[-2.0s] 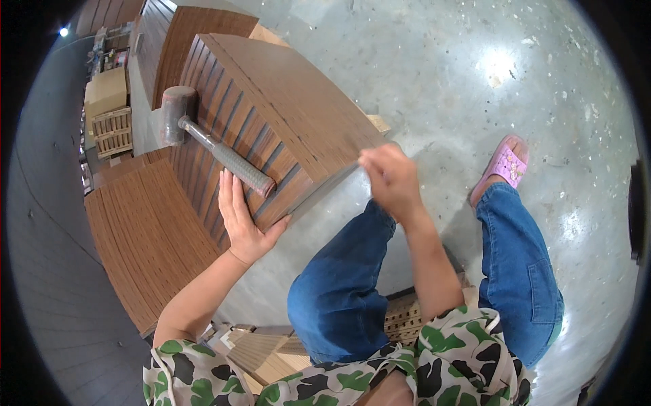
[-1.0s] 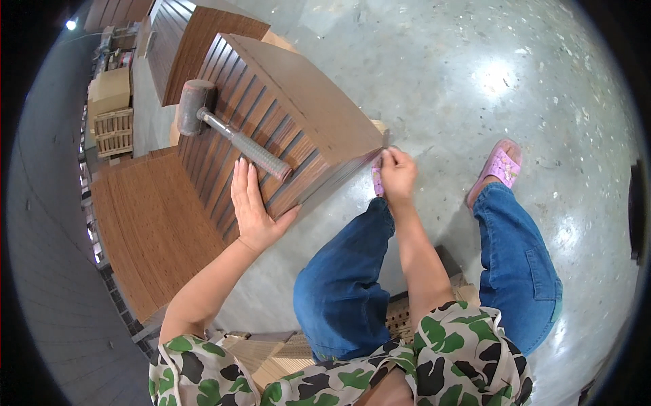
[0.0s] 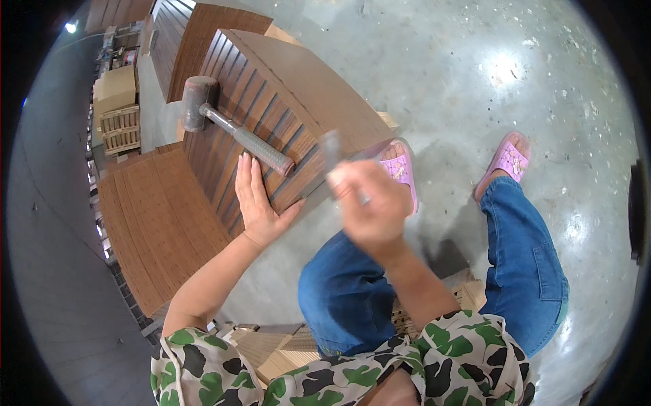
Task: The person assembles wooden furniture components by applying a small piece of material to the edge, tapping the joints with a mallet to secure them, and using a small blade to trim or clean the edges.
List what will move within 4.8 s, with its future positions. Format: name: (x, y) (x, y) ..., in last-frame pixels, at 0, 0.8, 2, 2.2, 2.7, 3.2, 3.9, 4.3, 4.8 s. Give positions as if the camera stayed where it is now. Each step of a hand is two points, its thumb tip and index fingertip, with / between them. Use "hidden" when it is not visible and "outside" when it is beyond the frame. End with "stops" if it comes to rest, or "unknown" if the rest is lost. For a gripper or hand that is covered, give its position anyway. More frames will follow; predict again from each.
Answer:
small flat metal blade: (334, 160) (365, 133) (395, 134) (346, 153) (393, 135) (361, 151) (396, 132) (394, 132) (335, 156)
right hand: (352, 168)/(351, 163) (371, 141)/(371, 135) (402, 138)/(403, 137) (353, 168)/(350, 160) (395, 136)/(394, 136) (362, 161)/(364, 160) (399, 136)/(400, 134) (395, 136)/(397, 133) (341, 168)/(342, 167)

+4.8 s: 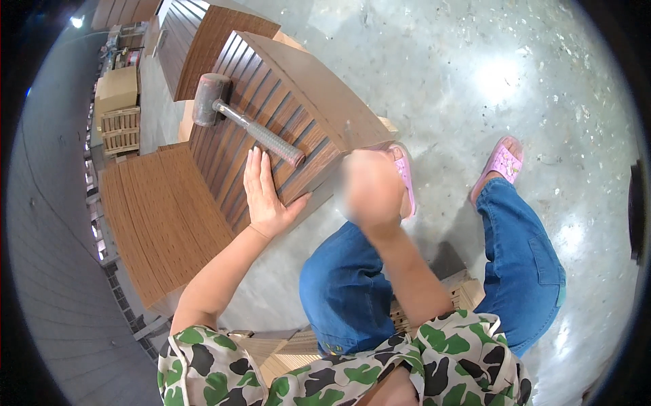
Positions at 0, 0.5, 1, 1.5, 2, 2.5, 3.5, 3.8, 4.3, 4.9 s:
small flat metal blade: (348, 150) (346, 150) (350, 143) (403, 137) (381, 142) (374, 140) (358, 149) (385, 143) (358, 146) (402, 133)
right hand: (353, 162)/(354, 161) (351, 158)/(353, 156) (355, 149)/(354, 145) (408, 142)/(409, 141) (383, 147)/(380, 146) (378, 148)/(377, 146) (364, 155)/(361, 152) (387, 147)/(384, 147) (364, 155)/(362, 153) (405, 138)/(406, 139)

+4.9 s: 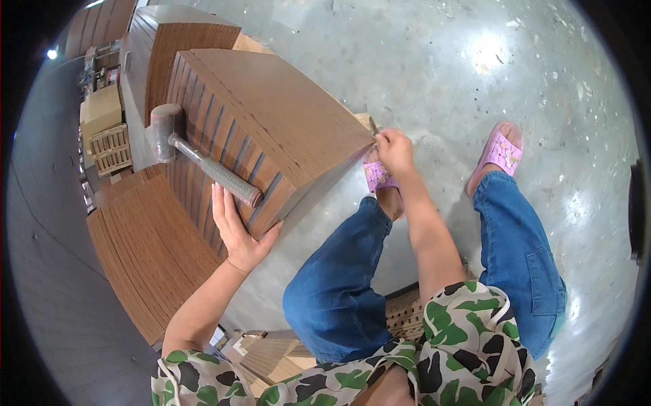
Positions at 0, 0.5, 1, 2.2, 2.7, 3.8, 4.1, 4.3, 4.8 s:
small flat metal blade: (376, 131) (351, 141) (369, 142) (327, 161) (328, 142) (366, 131) (376, 135) (331, 161) (379, 136)
right hand: (380, 136)/(382, 136) (354, 145)/(353, 148) (366, 147)/(370, 146) (331, 168)/(330, 166) (332, 150)/(333, 151) (367, 136)/(366, 139) (378, 139)/(380, 142) (334, 170)/(336, 170) (380, 136)/(378, 140)

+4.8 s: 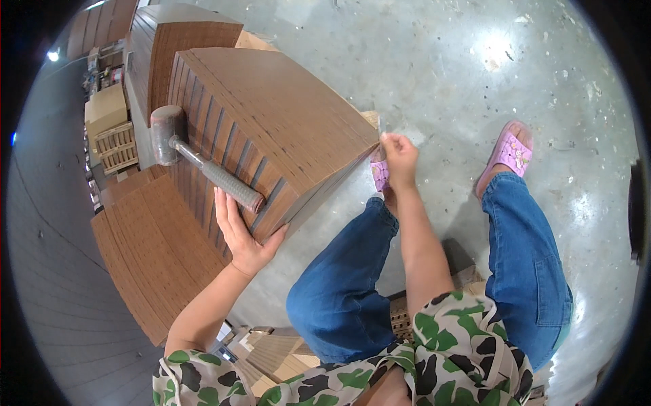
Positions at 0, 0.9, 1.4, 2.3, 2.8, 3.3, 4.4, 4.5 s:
small flat metal blade: (384, 134) (378, 137) (308, 182) (380, 133) (351, 156) (280, 193) (533, 169) (539, 167)
left hand: (282, 225)/(229, 193) (275, 229)/(222, 197) (274, 221)/(222, 190) (281, 222)/(229, 189) (274, 226)/(222, 197) (272, 222)/(219, 193) (325, 161)/(319, 138) (329, 157)/(323, 138)
right hand: (384, 134)/(382, 138) (379, 137)/(377, 139) (320, 190)/(320, 190) (382, 142)/(383, 143) (352, 167)/(356, 166) (289, 205)/(291, 201) (540, 203)/(535, 187) (546, 202)/(540, 190)

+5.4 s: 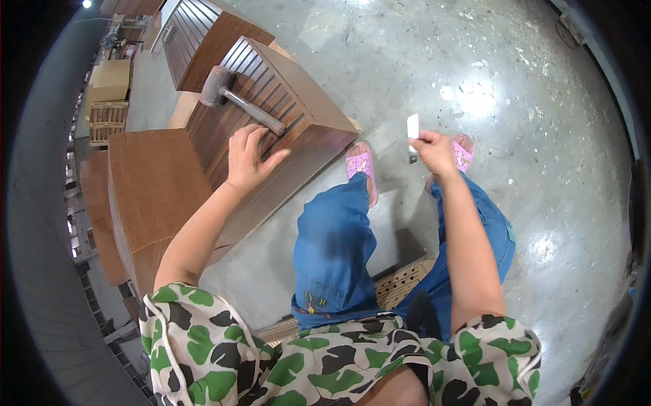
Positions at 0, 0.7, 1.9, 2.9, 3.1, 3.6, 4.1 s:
small flat metal blade: (413, 138) (366, 147) (341, 138) (344, 129) (291, 149) (338, 134) (367, 144)
left hand: (284, 151)/(269, 130) (285, 172)/(279, 138) (282, 173)/(275, 138) (290, 167)/(278, 137) (284, 170)/(272, 139) (283, 174)/(272, 144) (277, 179)/(267, 145)
right hand: (409, 140)/(411, 141) (367, 142)/(369, 148) (340, 136)/(343, 143) (334, 131)/(338, 139) (290, 153)/(295, 157) (337, 135)/(337, 134) (368, 138)/(370, 138)

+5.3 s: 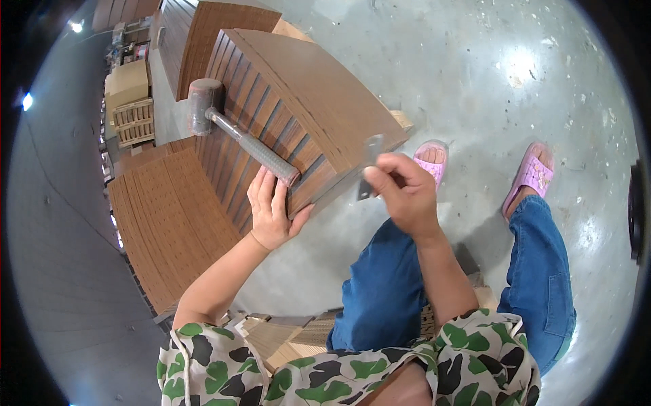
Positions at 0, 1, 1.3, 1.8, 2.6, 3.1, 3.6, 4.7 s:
small flat metal blade: (370, 167) (378, 150) (415, 141) (416, 136) (344, 170) (402, 146) (415, 138) (369, 147)
right hand: (369, 174)/(373, 173) (378, 156)/(381, 158) (412, 140)/(414, 140) (418, 138)/(419, 144) (350, 178)/(358, 170) (400, 146)/(403, 148) (416, 139)/(419, 140) (372, 148)/(372, 149)

